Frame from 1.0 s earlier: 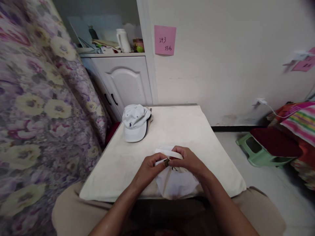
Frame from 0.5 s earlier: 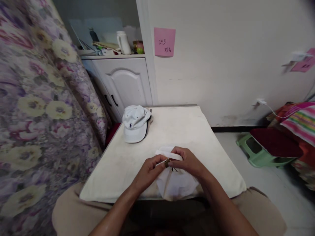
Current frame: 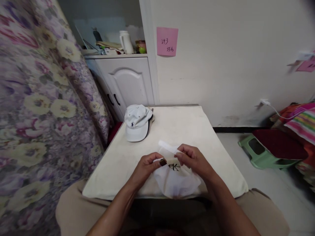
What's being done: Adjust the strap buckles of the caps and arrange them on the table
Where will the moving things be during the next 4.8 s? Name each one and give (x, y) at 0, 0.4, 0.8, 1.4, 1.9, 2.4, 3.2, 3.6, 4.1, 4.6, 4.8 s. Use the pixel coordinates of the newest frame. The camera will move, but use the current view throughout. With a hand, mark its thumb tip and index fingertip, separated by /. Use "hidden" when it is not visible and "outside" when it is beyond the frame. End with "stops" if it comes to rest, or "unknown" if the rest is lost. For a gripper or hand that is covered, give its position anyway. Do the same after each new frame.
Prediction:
white baseball cap with black CK logo: (177, 175) (177, 174) (177, 181) (177, 182) (175, 182) (174, 182) (175, 182) (175, 183) (177, 183) stops
left hand: (165, 161)/(165, 164) (161, 165)/(161, 168) (160, 171)/(162, 176) (164, 171)/(164, 174) (164, 170)/(163, 172) (164, 169)/(164, 171) (164, 168)/(164, 170) (165, 169)/(165, 171) stops
right hand: (176, 154)/(178, 160) (189, 155)/(187, 162) (180, 167)/(179, 171) (177, 165)/(177, 173) (173, 168)/(173, 172) (173, 169)/(174, 174) stops

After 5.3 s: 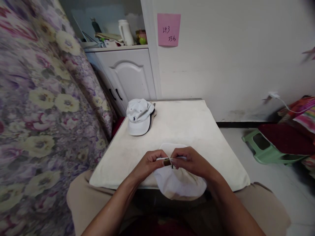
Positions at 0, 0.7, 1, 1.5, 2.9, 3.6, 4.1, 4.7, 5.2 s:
right hand: (171, 161)/(174, 168) (175, 160)/(175, 165) (174, 159)/(174, 163) (175, 160)/(177, 164) (177, 165)/(180, 169) (177, 165)/(181, 169) (177, 159)/(179, 168) (180, 157)/(182, 169) (177, 165)/(182, 169)

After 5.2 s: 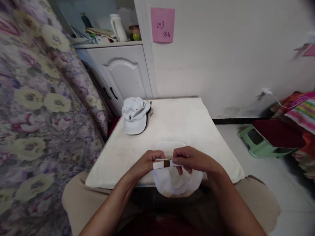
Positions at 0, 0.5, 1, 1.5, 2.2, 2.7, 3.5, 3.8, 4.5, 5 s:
left hand: (167, 165)/(162, 167) (168, 163)/(163, 167) (169, 163)/(164, 168) (167, 158)/(163, 168) (163, 155)/(166, 165) (170, 161)/(166, 164) (173, 161)/(172, 163) (170, 162)/(168, 159) (165, 161)/(162, 155) (164, 158)/(161, 162)
right hand: (173, 162)/(178, 167) (170, 164)/(175, 165) (169, 166)/(171, 165) (169, 163)/(170, 163) (171, 156)/(173, 160) (171, 155)/(177, 160) (174, 153)/(178, 159) (170, 158)/(167, 153) (169, 155)/(168, 155) (168, 159)/(166, 156)

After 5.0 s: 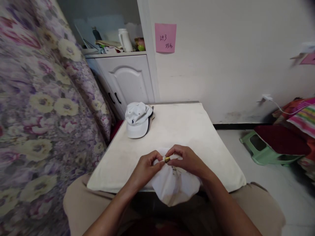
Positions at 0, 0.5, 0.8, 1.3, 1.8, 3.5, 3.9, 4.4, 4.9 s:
white baseball cap with black CK logo: (176, 179) (176, 179) (175, 179) (176, 179) (178, 188) (173, 162) (170, 159) stops
left hand: (165, 161)/(162, 165) (166, 160)/(161, 163) (166, 159)/(161, 158) (166, 162)/(163, 166) (162, 162)/(163, 160) (156, 140)/(161, 129) (154, 138)/(157, 131) (154, 142)/(160, 138) (155, 143)/(158, 141)
right hand: (169, 162)/(167, 159) (170, 163)/(167, 160) (169, 164)/(167, 159) (174, 167)/(171, 160) (200, 156)/(196, 154) (192, 138)/(186, 129) (189, 138)/(186, 129) (187, 138)/(183, 130) (183, 145)/(179, 143)

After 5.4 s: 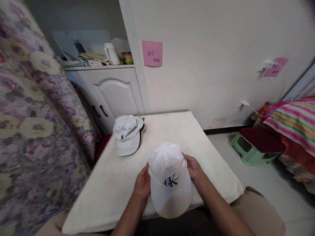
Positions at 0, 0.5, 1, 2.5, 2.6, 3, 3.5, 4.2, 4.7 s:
white baseball cap with black CK logo: (169, 178) (170, 175) (169, 175) (154, 170) (153, 170) (161, 178) (165, 192) (168, 171) (175, 163)
left hand: (152, 164)/(159, 161) (153, 159)/(160, 155) (148, 157)/(160, 154) unknown
right hand: (181, 155)/(177, 155) (181, 156)/(175, 156) (180, 154)/(173, 156) (173, 175)/(164, 165) (173, 177)/(165, 166) (181, 192)/(173, 175) (190, 198)/(180, 180) (188, 181)/(184, 169) (194, 177)/(192, 169)

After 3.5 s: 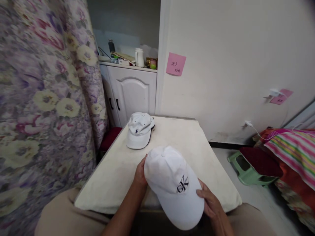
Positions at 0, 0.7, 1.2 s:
white baseball cap with black CK logo: (173, 186) (178, 167) (183, 163)
left hand: (150, 155)/(158, 153) (169, 177)/(172, 166) (170, 173)/(173, 168)
right hand: (198, 193)/(187, 177) (195, 179)/(191, 169) (200, 178)/(197, 171)

